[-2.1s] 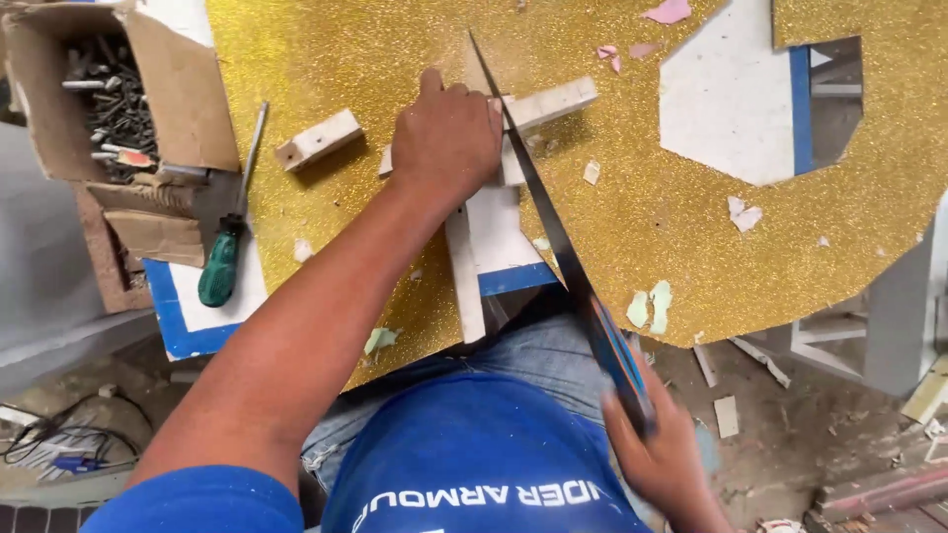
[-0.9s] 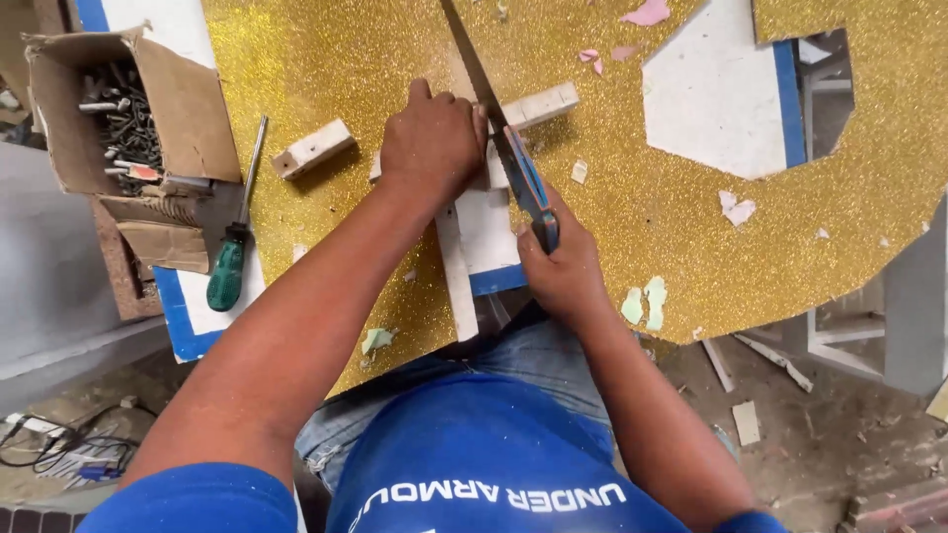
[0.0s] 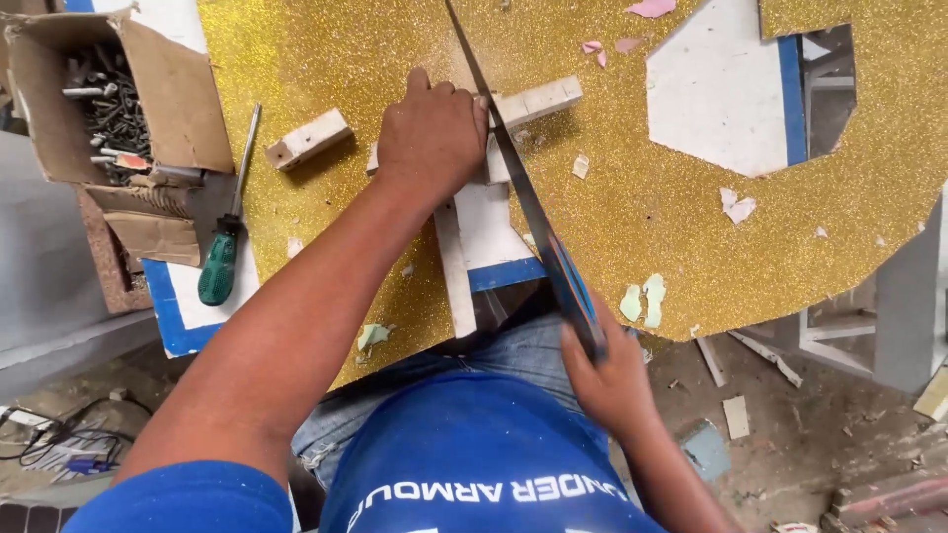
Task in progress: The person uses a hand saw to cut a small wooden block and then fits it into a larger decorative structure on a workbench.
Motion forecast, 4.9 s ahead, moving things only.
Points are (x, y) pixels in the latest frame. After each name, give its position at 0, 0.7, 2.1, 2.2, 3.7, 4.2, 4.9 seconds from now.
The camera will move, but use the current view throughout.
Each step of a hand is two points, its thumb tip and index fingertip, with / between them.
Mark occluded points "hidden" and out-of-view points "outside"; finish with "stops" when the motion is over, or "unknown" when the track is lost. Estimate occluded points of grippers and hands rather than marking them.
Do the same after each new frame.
hand saw with blue handle: (533, 215) (519, 171) (495, 115) (518, 180) (541, 226) (503, 134) (500, 126)
right hand: (565, 330)/(577, 288) (550, 292)/(560, 247) (528, 228)/(540, 179) (552, 294)/(562, 245) (573, 339)/(585, 292) (537, 246)/(546, 201) (541, 242)/(546, 196)

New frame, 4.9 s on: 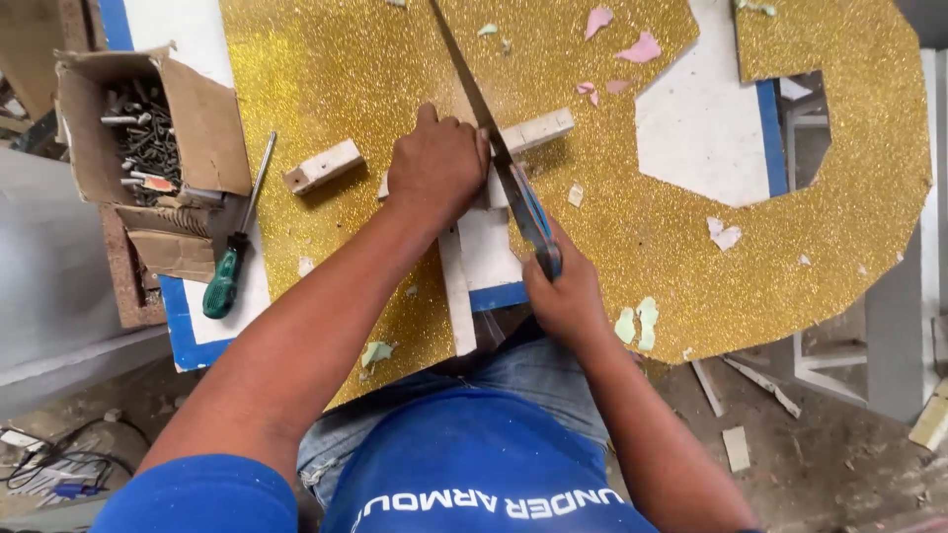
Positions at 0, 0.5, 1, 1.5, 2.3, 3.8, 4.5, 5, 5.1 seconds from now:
hand saw with blue handle: (501, 155) (576, 322) (499, 147) (542, 246) (669, 180) (647, 112) stops
short pale wooden block: (538, 130) (533, 131) (535, 128) (535, 125) (534, 134) (539, 183) (468, 111) (460, 107) (462, 108)
longer yellowish wooden stick: (431, 167) (428, 168) (429, 163) (430, 164) (336, 184) (311, 261) stops
plain white wooden block: (496, 188) (496, 188) (496, 188) (496, 188) (496, 188) (393, 112) (394, 194) (395, 234) (395, 234)
left hand: (486, 130)/(462, 150) (482, 143)/(461, 157) (480, 132)/(460, 147) (481, 135)/(460, 156) (385, 163)/(373, 172) (383, 145)/(356, 98) (391, 184)/(396, 139) (422, 111)/(426, 102) (422, 111)/(425, 102)
right hand: (538, 264)/(542, 221) (596, 428)/(608, 384) (529, 256)/(535, 214) (571, 342)/(579, 307) (656, 240)/(679, 201) (549, 198)/(561, 164) (501, 129)/(505, 78) (507, 119)/(499, 83) (504, 120)/(496, 85)

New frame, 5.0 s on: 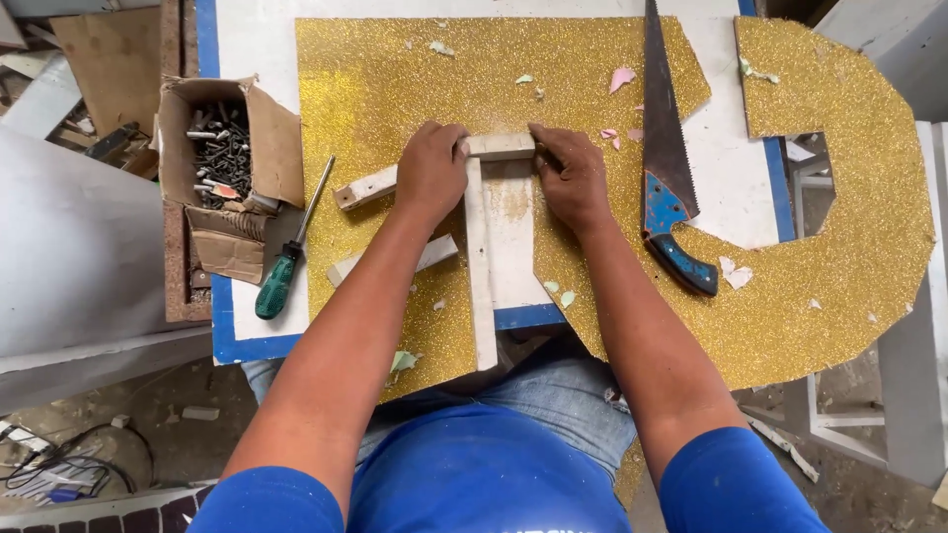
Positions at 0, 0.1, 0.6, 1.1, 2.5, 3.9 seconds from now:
left hand: (464, 146)/(467, 140) (464, 146)/(467, 139) (485, 133)/(468, 143) (482, 141)/(470, 138) (465, 151)/(463, 144) (463, 145)/(466, 144)

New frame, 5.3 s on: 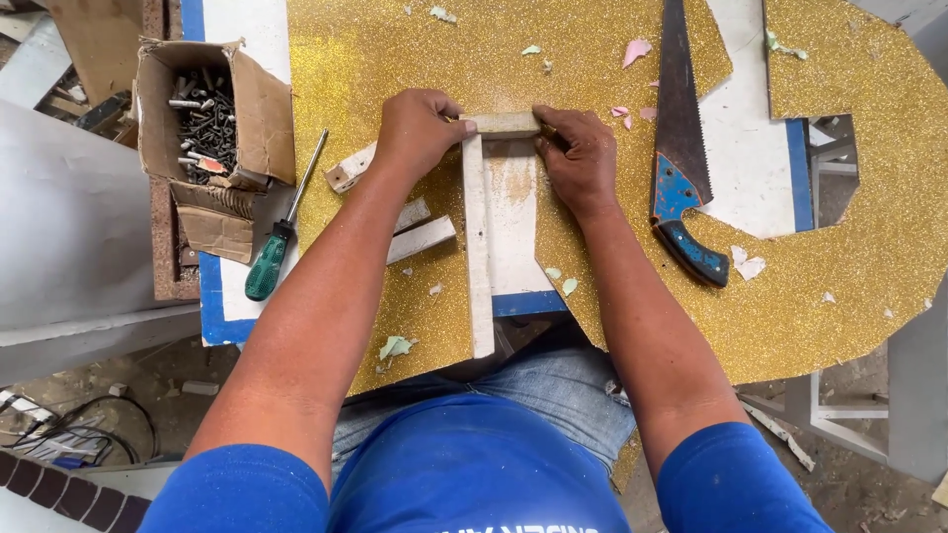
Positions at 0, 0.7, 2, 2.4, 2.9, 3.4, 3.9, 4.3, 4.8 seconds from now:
longer yellowish wooden stick: (407, 215) (407, 215) (407, 215) (407, 215) (407, 215) (387, 229) (340, 212) (424, 208) (562, 192)
left hand: (472, 127)/(465, 126) (469, 124)/(466, 122) (478, 127)/(461, 121) (478, 127)/(465, 123) (444, 126)/(427, 106) (399, 266)/(377, 208) (341, 264)/(341, 225) (449, 279)/(419, 230) (522, 280)/(521, 251)
right hand: (537, 138)/(536, 108) (544, 140)/(536, 105) (582, 130)/(573, 106) (580, 131)/(565, 107) (575, 127)/(576, 84) (575, 127)/(574, 86) (582, 126)/(581, 84) (499, 219)/(504, 174) (561, 205)/(576, 183)

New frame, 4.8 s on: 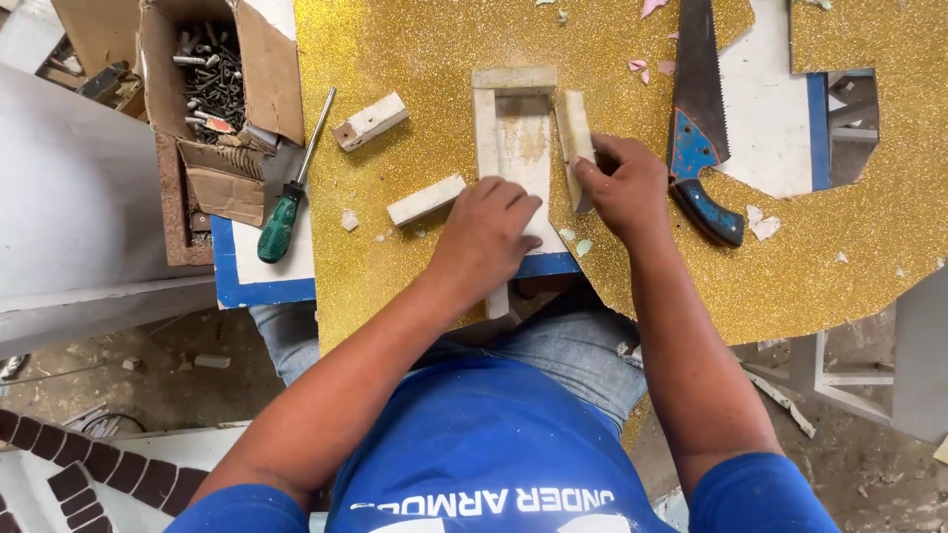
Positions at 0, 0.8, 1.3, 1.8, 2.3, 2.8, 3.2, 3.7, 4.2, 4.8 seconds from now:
hand saw with blue handle: (698, 107) (698, 107) (698, 107) (698, 107) (698, 107) (698, 107) (698, 107) (697, 106) (612, 52) (612, 52)
longer yellowish wooden stick: (576, 148) (566, 153) (486, 210) (416, 180) (520, 225) (703, 184) (633, 200) (507, 259) (571, 229) (732, 145)
plain white wooden block: (427, 200) (427, 200) (427, 200) (427, 200) (538, 237) (572, 202) (599, 172) (473, 236) (534, 217) (580, 193)
left hand: (537, 237)/(536, 208) (547, 261)/(542, 227) (496, 253)/(468, 178) (417, 228)/(400, 172) (526, 269)/(500, 208) (535, 301)/(523, 232) (566, 271)/(533, 207) (544, 280)/(515, 232) (555, 210)/(553, 200) (587, 182)/(570, 160)
right hand: (575, 161)/(591, 138) (559, 169)/(580, 149) (541, 234)/(522, 221) (540, 255)/(531, 237) (539, 276)/(537, 216) (673, 193)/(718, 158) (620, 199)/(630, 155) (673, 195)/(704, 160) (569, 251)/(582, 205) (723, 157)/(737, 144)

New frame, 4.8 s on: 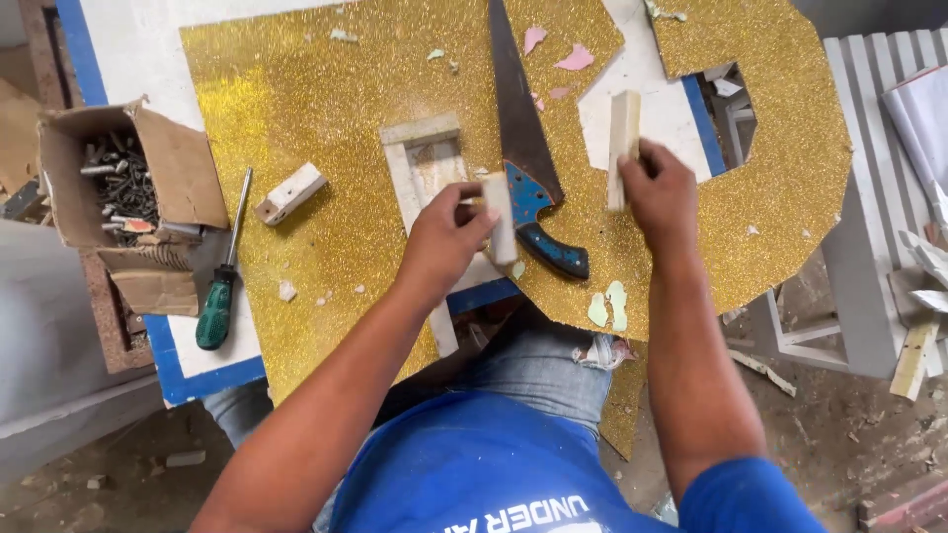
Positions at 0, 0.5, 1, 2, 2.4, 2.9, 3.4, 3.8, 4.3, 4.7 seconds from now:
longer yellowish wooden stick: (624, 150) (675, 265) (666, 256) (660, 259) (657, 261) (647, 264) (650, 267) (650, 268) (649, 268) (654, 256)
plain white wooden block: (499, 218) (585, 136) (582, 137) (582, 131) stops
left hand: (499, 208)/(483, 189) (588, 117)/(575, 111) (591, 186)/(599, 50) (591, 181)/(595, 54) (590, 184)/(595, 50) (577, 179)/(575, 60) (577, 169)/(583, 79) (590, 166)/(586, 76) stops
right hand: (621, 160)/(632, 146) (674, 283)/(687, 256) (665, 275)/(677, 248) (660, 275)/(667, 253) (657, 274)/(668, 252) (645, 273)/(652, 257) (649, 281)/(663, 261) (649, 279)/(661, 260) (649, 281)/(664, 262) (654, 270)/(671, 243)

